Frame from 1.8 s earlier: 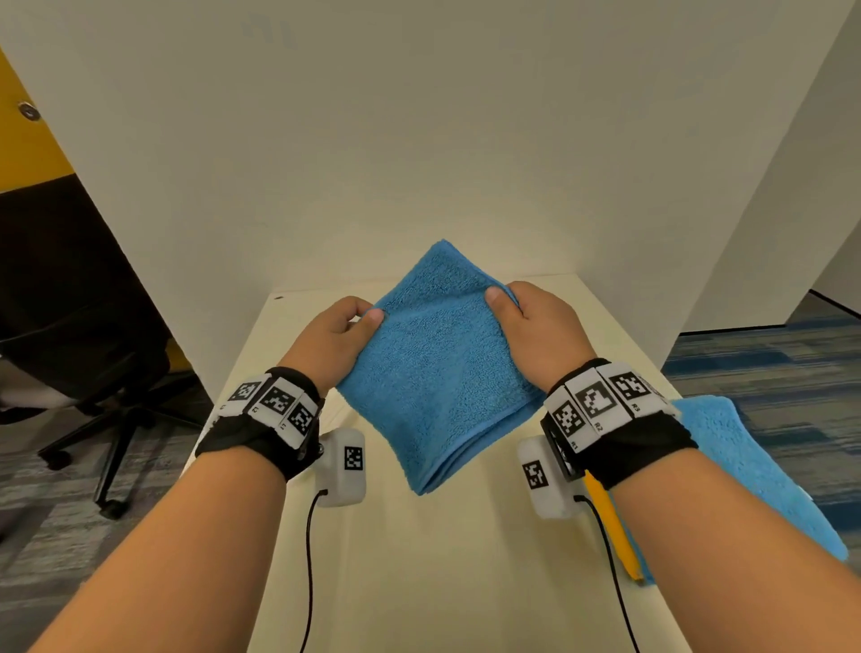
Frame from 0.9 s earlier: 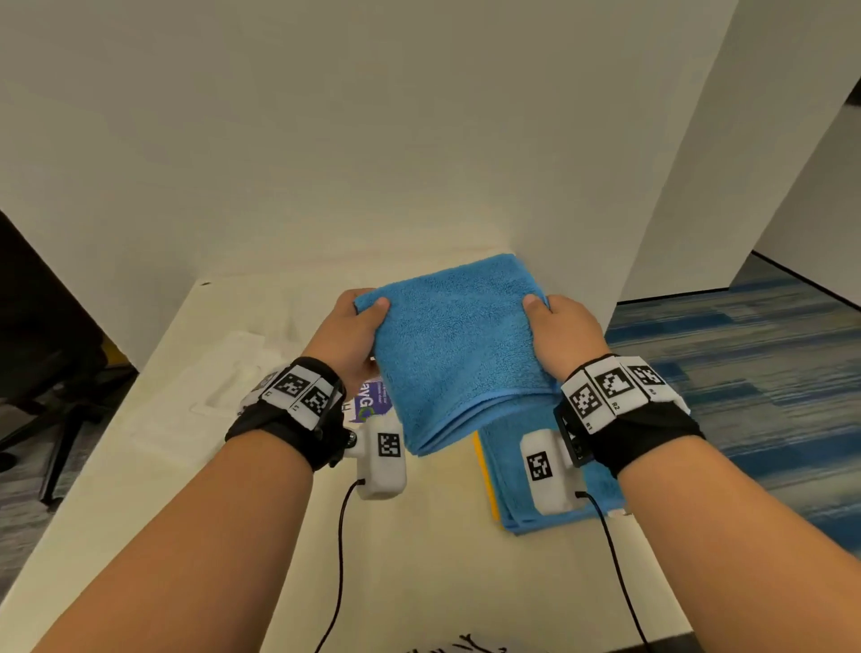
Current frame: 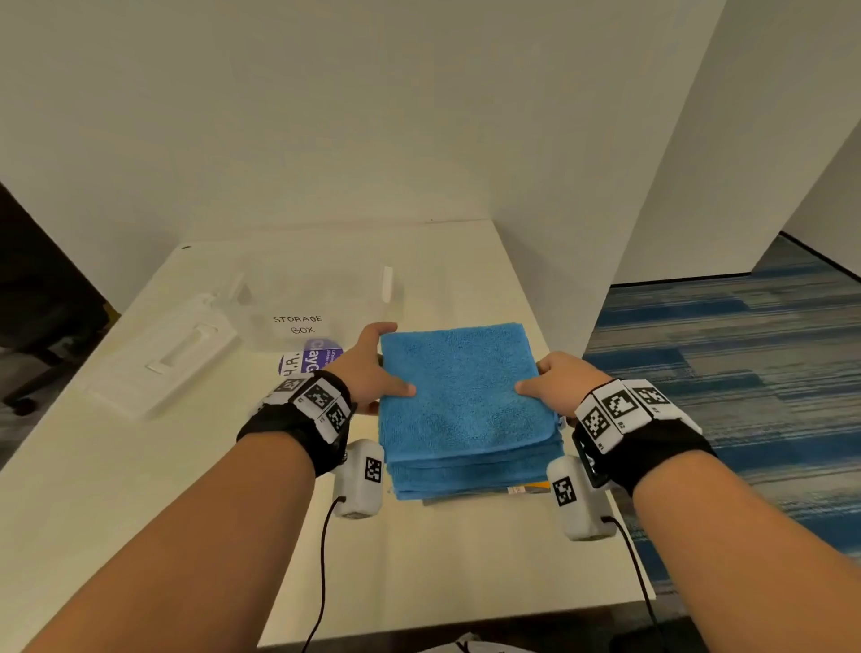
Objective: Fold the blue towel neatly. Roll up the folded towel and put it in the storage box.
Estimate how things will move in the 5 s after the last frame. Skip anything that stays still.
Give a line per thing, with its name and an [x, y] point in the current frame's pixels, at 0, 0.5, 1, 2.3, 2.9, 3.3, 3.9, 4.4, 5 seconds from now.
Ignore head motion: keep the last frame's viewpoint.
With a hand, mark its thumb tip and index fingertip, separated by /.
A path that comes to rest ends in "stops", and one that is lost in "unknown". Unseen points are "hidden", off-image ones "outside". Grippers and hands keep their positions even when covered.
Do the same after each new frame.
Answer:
blue towel: [463, 390] [466, 396] [447, 396] [273, 405] [285, 415] [285, 415] [285, 415] [285, 415] [289, 403]
blue towel: [471, 473] [471, 477] [454, 474] [262, 486] [262, 494] stops
stack of folded multicolored towels: [471, 489] [472, 491] [458, 491] [274, 501] [262, 505] stops
clear plastic storage box: [312, 299] [312, 299] [312, 299] [312, 299] [312, 299] [309, 298] [306, 308] [279, 307] [279, 307]
left hand: [414, 397]/[400, 335] [432, 376]/[399, 370] [407, 386]/[384, 382] [209, 376]/[211, 362] [247, 303]/[250, 300] [262, 309]/[266, 312] [236, 321]/[242, 321] [297, 361]/[287, 359] [261, 467]/[245, 439]
right hand: [516, 388]/[533, 395] [486, 390]/[528, 387] [453, 391]/[483, 394] [280, 371]/[334, 392] [370, 326]/[393, 346] [349, 324]/[369, 347] [338, 332]/[357, 351] [339, 338]/[358, 357] [325, 370]/[347, 395]

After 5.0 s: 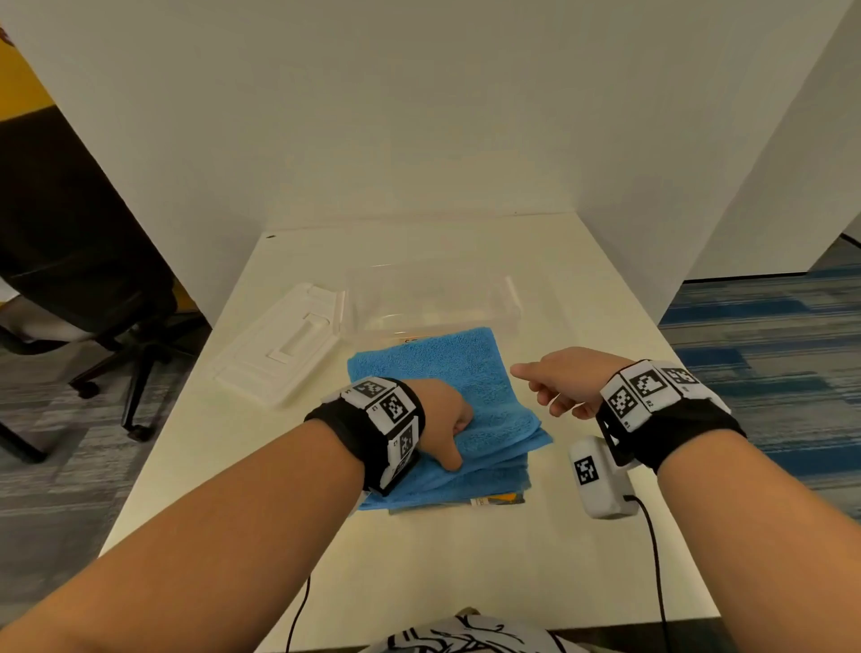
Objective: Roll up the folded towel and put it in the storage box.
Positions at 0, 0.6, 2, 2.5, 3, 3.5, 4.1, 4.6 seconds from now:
blue towel: [451, 397] [449, 412] [430, 412] [433, 416] [437, 400] [438, 410] [442, 403] [445, 409]
left hand: [457, 461]/[447, 432] [424, 386]/[405, 377] [357, 419]/[351, 400] [377, 372]/[373, 347] [380, 351]/[372, 335] [363, 365]/[371, 373] [397, 368]/[400, 352] [403, 380]/[402, 375]
right hand: [512, 366]/[532, 391] [512, 441]/[531, 425] [492, 401]/[511, 396] [459, 354]/[457, 328] [492, 339]/[474, 330] [479, 362]/[472, 367] [473, 355]/[462, 344] [465, 373]/[468, 373]

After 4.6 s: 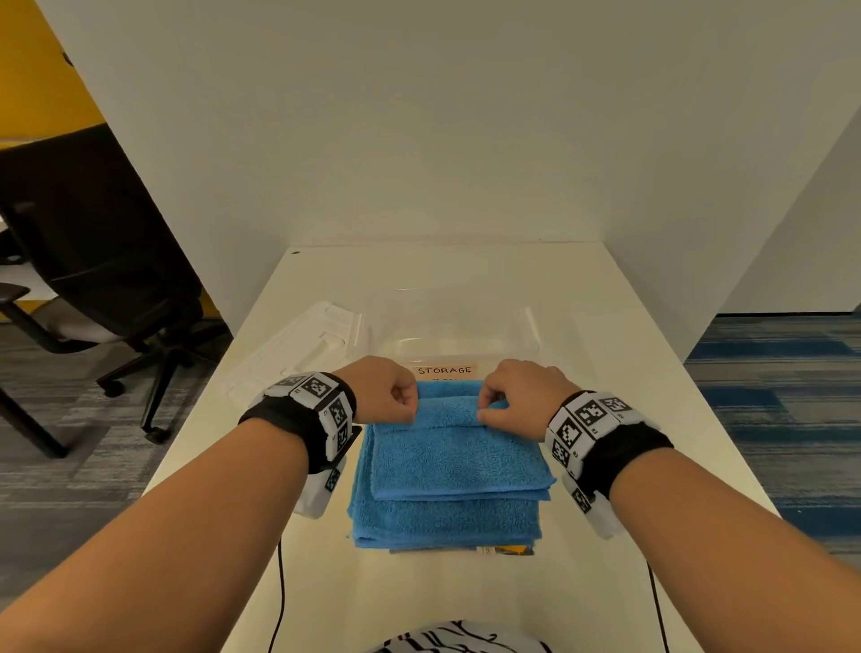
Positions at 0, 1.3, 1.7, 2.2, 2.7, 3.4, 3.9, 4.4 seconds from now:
blue towel: [455, 444] [450, 446] [455, 449] [452, 432] [451, 426] [455, 414] [456, 327] [463, 332]
left hand: [412, 414]/[412, 409] [426, 434]/[424, 402] [434, 440]/[440, 412] [433, 430]/[430, 411] [442, 438]/[425, 406] [425, 429]/[433, 408] [424, 343]/[428, 325] [425, 350]/[426, 336]
right hand: [477, 412]/[480, 411] [460, 433]/[471, 419] [466, 436]/[461, 407] [470, 433]/[475, 406] [476, 422]/[476, 399] [475, 433]/[482, 411] [484, 344]/[486, 327] [496, 341]/[494, 327]

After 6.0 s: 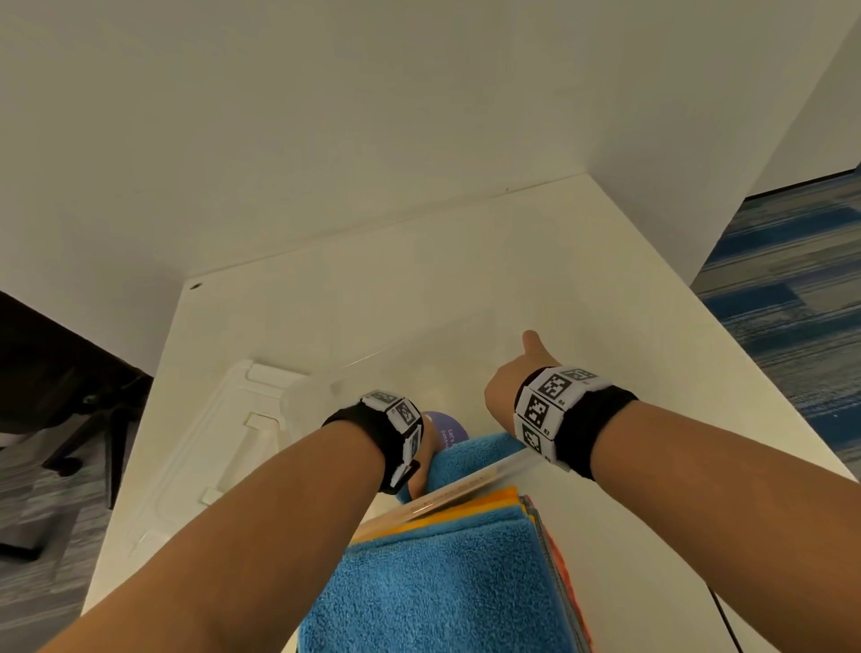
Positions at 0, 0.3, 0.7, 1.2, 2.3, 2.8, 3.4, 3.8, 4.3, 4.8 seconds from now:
blue towel: [441, 592] [441, 592] [441, 592] [441, 592] [463, 563] [461, 545] [466, 558] [454, 554] [448, 563] [450, 566]
left hand: [416, 494]/[423, 467] [416, 490]/[418, 464] [430, 448]/[446, 444] [434, 426]/[437, 426] [344, 616]/[343, 549] [324, 600]/[320, 574] outside outside/[355, 620] outside outside/[392, 637]
right hand: [510, 413]/[523, 417] [526, 418]/[535, 421] [523, 437]/[530, 412] [523, 389]/[508, 405] [458, 599]/[455, 527] [504, 572]/[459, 580] [466, 626]/[487, 640] [475, 626]/[461, 605] [499, 652]/outside outside/[461, 603]

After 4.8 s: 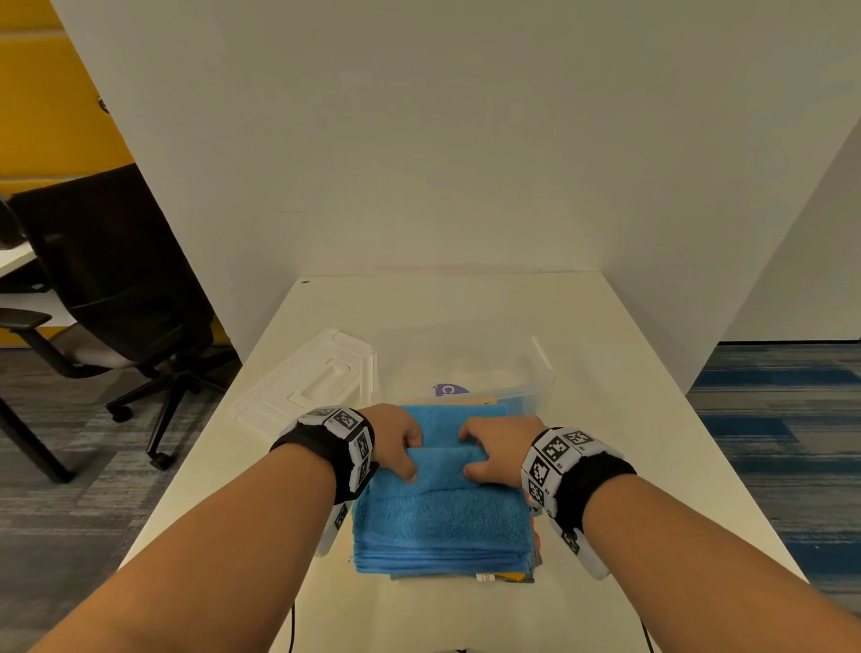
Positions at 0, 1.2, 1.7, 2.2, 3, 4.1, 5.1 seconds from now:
blue towel: [444, 494] [447, 465] [447, 454] [470, 385] [483, 360] [484, 389] [489, 391]
left hand: [418, 475]/[418, 451] [423, 458]/[421, 425] [441, 471]/[437, 453] [440, 399]/[449, 374] [442, 378]/[448, 364] [458, 399]/[462, 380] [485, 387]/[492, 379]
right hand: [461, 469]/[462, 442] [459, 466]/[476, 440] [468, 458]/[469, 432] [502, 392]/[500, 370] [516, 353]/[509, 343] [531, 377]/[521, 386] [527, 375]/[519, 379]

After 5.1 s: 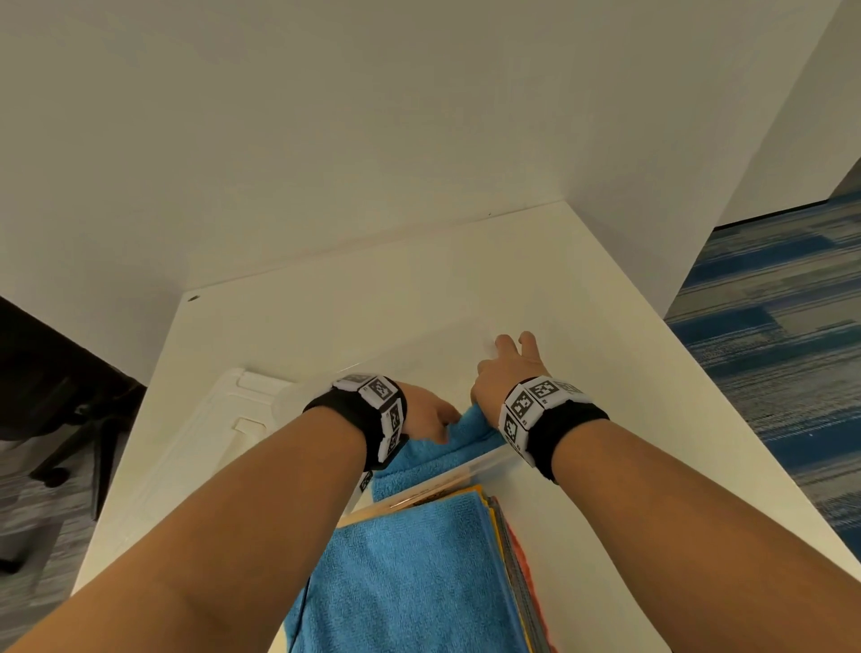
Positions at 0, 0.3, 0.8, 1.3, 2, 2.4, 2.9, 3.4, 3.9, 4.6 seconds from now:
blue towel: [452, 436] [447, 433] [424, 439] stops
blue towel: [408, 582] [408, 582] [408, 582] [408, 582] [427, 567] [420, 563] [425, 560] [420, 558] [421, 559] [414, 536]
left hand: [445, 435]/[454, 409] [450, 424]/[451, 397] [433, 412]/[434, 393] [402, 428]/[402, 406] [337, 575]/[332, 539] [307, 597]/[305, 600] [341, 632]/[334, 570] [324, 632]/[314, 632] outside/[346, 611] outside/[333, 637]
right hand: [498, 402]/[489, 403] [487, 400]/[474, 395] [489, 381]/[465, 376] [460, 408]/[444, 402] [436, 532]/[418, 523] [454, 549]/[418, 565] [419, 597]/[413, 555] [460, 587]/[417, 607] [418, 649]/[428, 607] [437, 613]/[428, 591]

